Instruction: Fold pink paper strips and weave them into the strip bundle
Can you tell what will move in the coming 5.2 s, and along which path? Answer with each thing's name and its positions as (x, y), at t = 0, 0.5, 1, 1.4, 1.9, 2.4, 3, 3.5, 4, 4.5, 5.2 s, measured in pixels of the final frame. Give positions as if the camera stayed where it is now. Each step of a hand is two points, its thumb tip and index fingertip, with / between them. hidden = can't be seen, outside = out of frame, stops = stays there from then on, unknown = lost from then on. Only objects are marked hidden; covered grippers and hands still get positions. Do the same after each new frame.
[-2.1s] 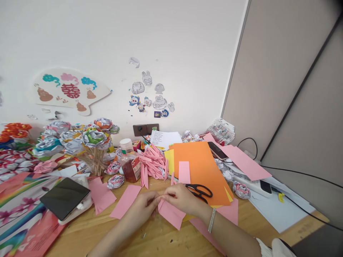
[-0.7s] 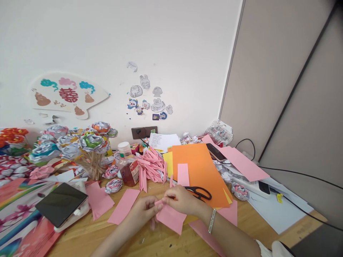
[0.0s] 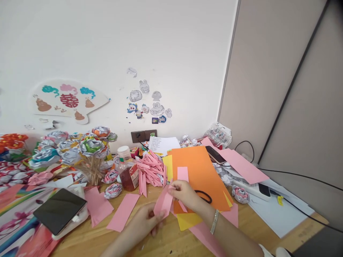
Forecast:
pink paper strip folded with pointed ends: (163, 203) (161, 209) (160, 213) (160, 217) (160, 218) (160, 219) (159, 222) (158, 217) (164, 216) (165, 218) (166, 219)
left hand: (166, 208)/(162, 218) (162, 203)/(164, 211) (162, 203)/(162, 213) (163, 201)/(165, 211) (161, 201)/(164, 211) (162, 201)/(164, 213) (163, 202)/(155, 215) (154, 193)/(160, 203) (161, 198)/(161, 209) (165, 201)/(165, 210) (163, 203)/(160, 215)
right hand: (168, 191)/(173, 195) (167, 188)/(167, 202) (162, 199)/(162, 201) (162, 201)/(163, 201) (162, 201)/(163, 201) (162, 198)/(164, 202) (160, 197)/(164, 203) (161, 199)/(159, 198) (161, 198)/(163, 201) stops

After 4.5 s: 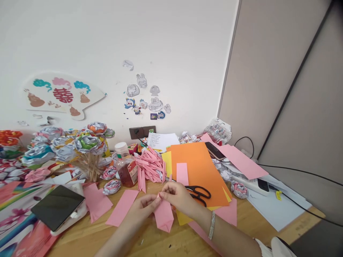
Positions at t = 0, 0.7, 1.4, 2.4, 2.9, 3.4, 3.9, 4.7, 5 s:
pink paper strip folded with pointed ends: (164, 214) (165, 215) (164, 222) (163, 218) (154, 192) (157, 194) (157, 197) (161, 202) (161, 203)
left hand: (163, 197)/(163, 206) (162, 199)/(159, 211) (160, 199)/(155, 211) (158, 198)/(157, 207) (147, 187)/(143, 193) (153, 190)/(158, 187) (149, 189)/(156, 191) (159, 196)/(158, 201) (159, 194)/(154, 204)
right hand: (160, 194)/(163, 197) (160, 196)/(163, 199) (159, 201)/(163, 202) (160, 201)/(171, 205) (161, 199)/(161, 200) (166, 190)/(165, 197) (167, 190)/(159, 189) (160, 197)/(160, 198) (160, 197)/(162, 200)

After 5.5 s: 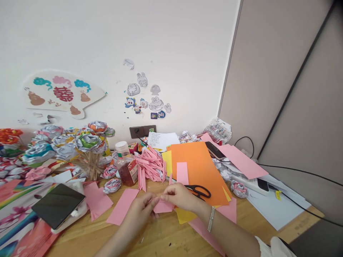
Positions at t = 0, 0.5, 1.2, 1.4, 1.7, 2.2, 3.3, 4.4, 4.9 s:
pink paper strip folded with pointed ends: (163, 205) (161, 200) (162, 205) (160, 200) (160, 222) (159, 191) (158, 197) stops
left hand: (160, 196)/(158, 207) (157, 192)/(152, 202) (161, 200)/(156, 210) (160, 196)/(159, 204) (165, 201)/(163, 209) (158, 193)/(155, 194) (155, 189)/(155, 196) (157, 193)/(157, 194) (161, 196)/(160, 200)
right hand: (160, 197)/(165, 204) (168, 192)/(169, 197) (167, 190)/(169, 196) (167, 188)/(163, 186) (162, 203)/(157, 195) (164, 192)/(165, 194) (166, 190)/(161, 191) (162, 194)/(161, 198) (162, 194)/(163, 198)

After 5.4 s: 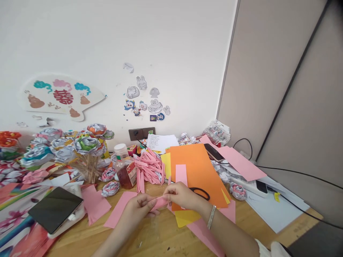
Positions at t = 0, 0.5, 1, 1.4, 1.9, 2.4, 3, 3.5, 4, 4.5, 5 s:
pink paper strip folded with pointed ends: (160, 203) (162, 206) (164, 204) (161, 200) (159, 201) (158, 200) (159, 197) (158, 196) (158, 195) (156, 197) (153, 196)
left hand: (159, 200)/(157, 205) (160, 203)/(153, 211) (161, 200)/(156, 208) (158, 197)/(156, 202) (158, 198)/(158, 198) (156, 197)/(156, 199) (155, 195)/(151, 194) (152, 195)/(146, 201) (152, 195)/(143, 204) (148, 192)/(151, 193) (146, 188)/(150, 192)
right hand: (163, 198)/(164, 202) (165, 202)/(168, 205) (167, 198)/(176, 201) (169, 193)/(173, 198) (163, 201)/(162, 202) (162, 197)/(160, 199) (162, 198)/(166, 199) (166, 194)/(170, 199) (168, 188)/(174, 195) (163, 197)/(168, 204) (162, 198)/(165, 206)

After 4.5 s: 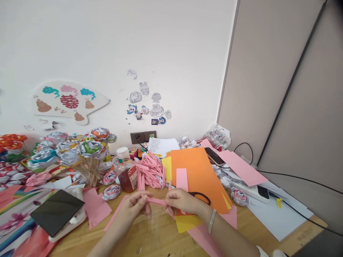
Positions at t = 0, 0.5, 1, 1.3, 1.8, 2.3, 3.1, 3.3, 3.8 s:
left hand: (149, 196)/(152, 197) (147, 191)/(151, 196) (149, 192)/(145, 206) (151, 194)/(146, 208) (146, 190)/(142, 204) stops
right hand: (164, 201)/(168, 209) (163, 202)/(166, 211) (162, 205)/(168, 211) (159, 206)/(164, 214) (163, 198)/(171, 208) (165, 196)/(167, 200) (165, 197)/(167, 205) stops

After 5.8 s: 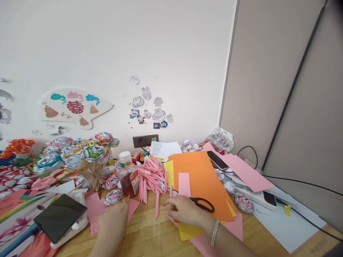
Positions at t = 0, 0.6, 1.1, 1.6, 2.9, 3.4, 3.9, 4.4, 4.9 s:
rectangular pink paper strip: hidden hidden (146, 207) (155, 223) (159, 224) (159, 228) (159, 229) (162, 225) (162, 221)
right hand: (170, 213)/(163, 208) (171, 211)/(164, 208) (166, 204)/(162, 211) (160, 210)/(160, 213) (162, 203)/(166, 211) (160, 205)/(165, 213) (160, 208)/(165, 213) (162, 204)/(166, 207) (164, 200)/(168, 205)

